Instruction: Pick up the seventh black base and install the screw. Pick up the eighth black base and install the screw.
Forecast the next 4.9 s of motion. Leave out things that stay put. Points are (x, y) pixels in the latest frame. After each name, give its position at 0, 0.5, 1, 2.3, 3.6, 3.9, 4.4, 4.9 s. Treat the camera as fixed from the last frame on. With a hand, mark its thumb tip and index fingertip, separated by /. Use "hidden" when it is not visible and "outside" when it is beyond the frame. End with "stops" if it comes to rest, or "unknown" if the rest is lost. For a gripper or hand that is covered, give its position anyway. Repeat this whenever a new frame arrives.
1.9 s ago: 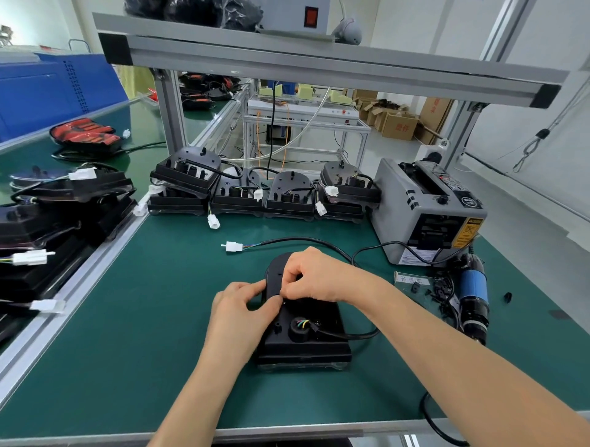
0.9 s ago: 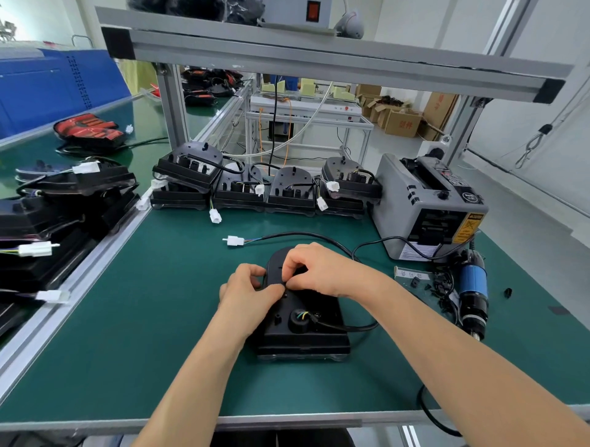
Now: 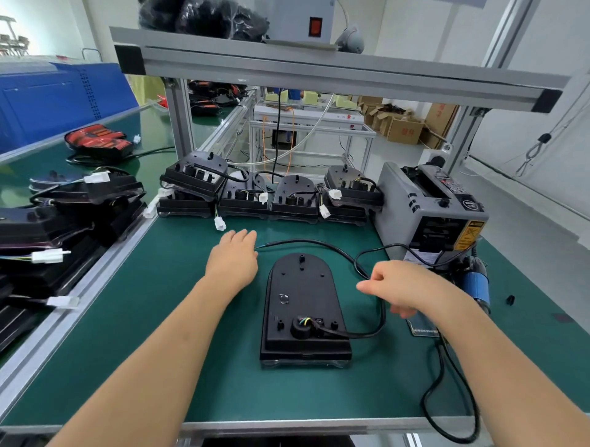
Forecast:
black base with cable and white connector: (304, 311) (303, 310) (308, 302) (120, 153) outside outside outside outside
left hand: (252, 248)/(251, 231) (261, 289)/(253, 300) (290, 304)/(293, 295) (116, 197)/(81, 174) outside outside outside/(2, 290) (205, 215)/(212, 216)
right hand: (360, 282)/(381, 293) (334, 292)/(357, 303) (318, 292)/(318, 298) (291, 240)/(285, 241) (291, 274)/(288, 265) (293, 275)/(288, 267) (294, 276)/(289, 269) (316, 270)/(316, 262)

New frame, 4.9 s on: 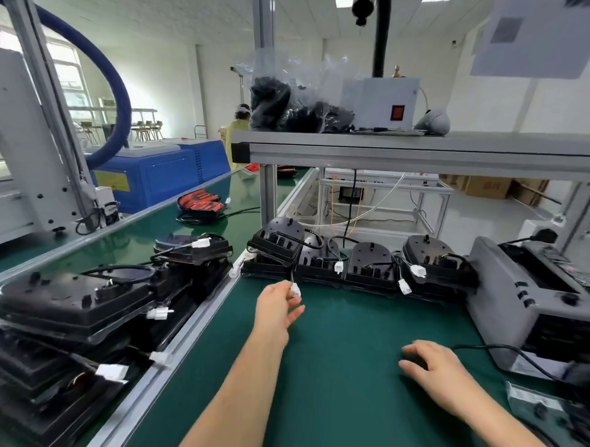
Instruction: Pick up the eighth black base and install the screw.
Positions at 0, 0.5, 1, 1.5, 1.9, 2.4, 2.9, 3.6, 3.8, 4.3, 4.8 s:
black base with cable and white connector: (277, 241) (279, 241) (278, 243) (299, 263) (337, 348) (371, 397) (379, 393) (367, 382) (366, 383) (367, 381) (365, 375)
left hand: (284, 285)/(291, 287) (258, 222)/(249, 239) (265, 228)/(263, 233) (270, 267)/(273, 273) (299, 356)/(311, 359) (339, 395)/(333, 379) (351, 354)/(333, 368) (301, 270)/(303, 261) (288, 263)/(293, 258) (280, 249)/(287, 238) (268, 247)/(277, 236)
right hand: (398, 359)/(397, 348) (397, 364)/(395, 339) (398, 366)/(396, 343) (401, 370)/(398, 349) (404, 381)/(391, 372) (404, 364)/(406, 350) (388, 381)/(397, 354) (367, 351)/(376, 333) (376, 346)/(376, 331) (372, 341)/(372, 339) (374, 342)/(376, 345)

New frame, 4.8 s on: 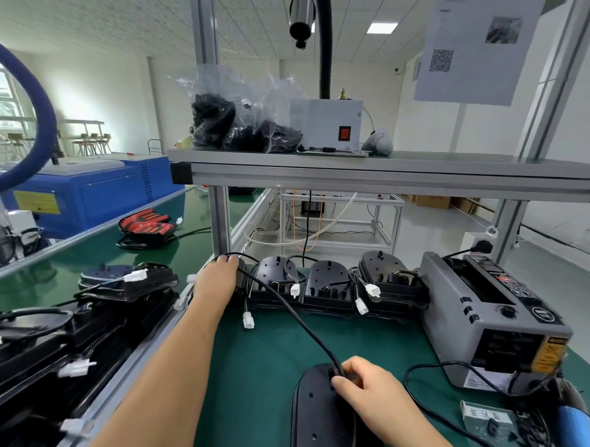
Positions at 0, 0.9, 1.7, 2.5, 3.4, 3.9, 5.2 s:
black base with cable and white connector: (324, 411) (341, 439) outside outside outside outside outside
left hand: (219, 274)/(229, 260) (276, 351)/(295, 328) outside/(306, 402) outside/(314, 418) outside/(318, 423) outside/(374, 446) outside
right hand: (331, 377)/(333, 379) (407, 417)/(402, 383) (410, 446)/(406, 407) outside/(410, 416) (498, 420)/(489, 413) outside outside

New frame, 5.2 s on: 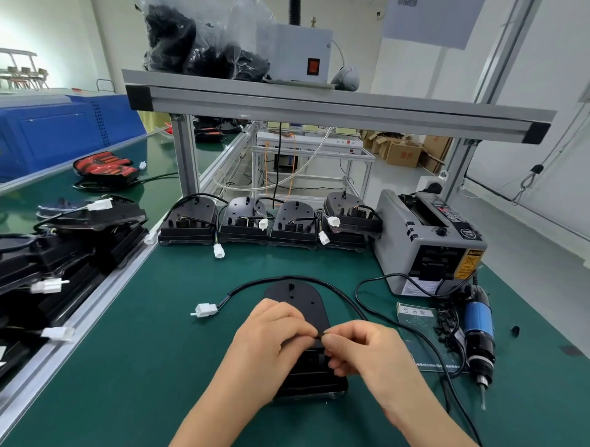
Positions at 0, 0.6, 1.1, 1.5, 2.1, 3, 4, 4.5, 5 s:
small black cable clamp: (320, 335) (316, 353) (314, 351) (311, 351) (319, 342) hidden hidden hidden hidden
left hand: (311, 336)/(317, 336) (309, 348)/(311, 348) (309, 345)/(310, 353) (309, 349)/(310, 355) (311, 328)/(320, 343) (315, 340)/(308, 355) (314, 337)/(309, 353) (315, 339)/(314, 351) (312, 335)/(310, 351)
right hand: (322, 342)/(321, 342) (318, 356)/(320, 364) (315, 352)/(318, 351) (309, 348)/(321, 354) (319, 340)/(316, 341) (396, 322)/(387, 324) (425, 312)/(421, 323) (322, 344)/(325, 352) (312, 343)/(319, 345)

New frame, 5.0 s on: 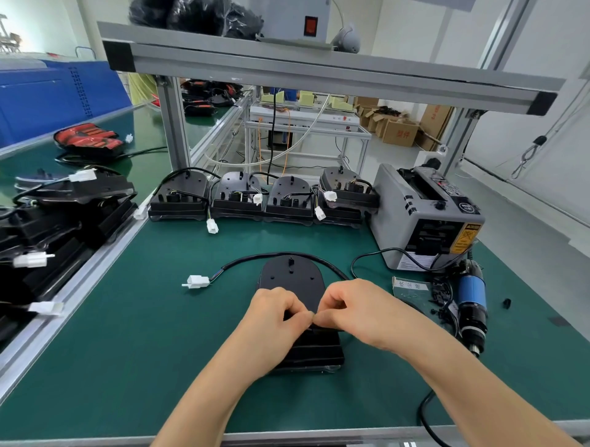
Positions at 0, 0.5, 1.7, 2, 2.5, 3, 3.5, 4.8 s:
small screw: (313, 316) (310, 319) (309, 320) (309, 322) (305, 325) hidden hidden hidden
left hand: (308, 307)/(307, 323) (304, 309)/(295, 329) (310, 334)/(312, 320) (304, 335)/(302, 328) (304, 334)/(296, 328) (307, 332)/(307, 333) stops
right hand: (309, 315)/(316, 318) (307, 316)/(311, 320) (304, 316)/(312, 320) (304, 319)/(312, 323) (300, 323)/(313, 326) (301, 325)/(315, 320) (303, 321)/(313, 327) (451, 293)/(467, 287)

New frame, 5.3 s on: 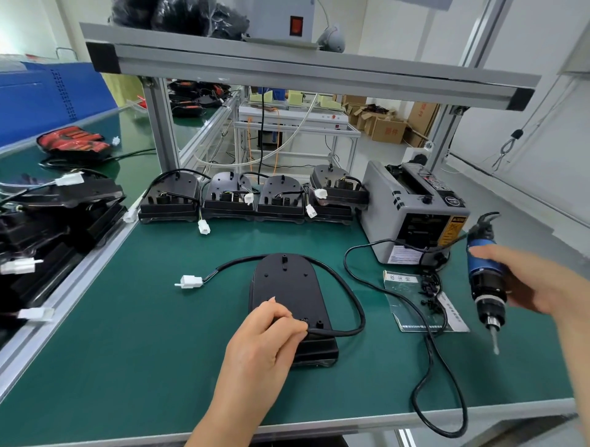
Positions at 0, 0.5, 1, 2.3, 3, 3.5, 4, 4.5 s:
blue and black electric screwdriver: (485, 267) (399, 229) (338, 203) (314, 202) (304, 201) (304, 201) (308, 203) (346, 195)
left hand: (296, 329)/(299, 330) (297, 327)/(298, 328) (296, 325)/(298, 326) (294, 326)/(296, 327) (297, 324)/(296, 327) (294, 325)/(295, 327) (295, 327)/(296, 327) (302, 329)/(301, 306)
right hand: (463, 254)/(467, 263) (403, 188)/(393, 199) (341, 174)/(341, 183) (316, 181)/(313, 190) (295, 189)/(293, 193) (297, 190)/(288, 202) (304, 193)/(295, 199) (332, 179)/(331, 177)

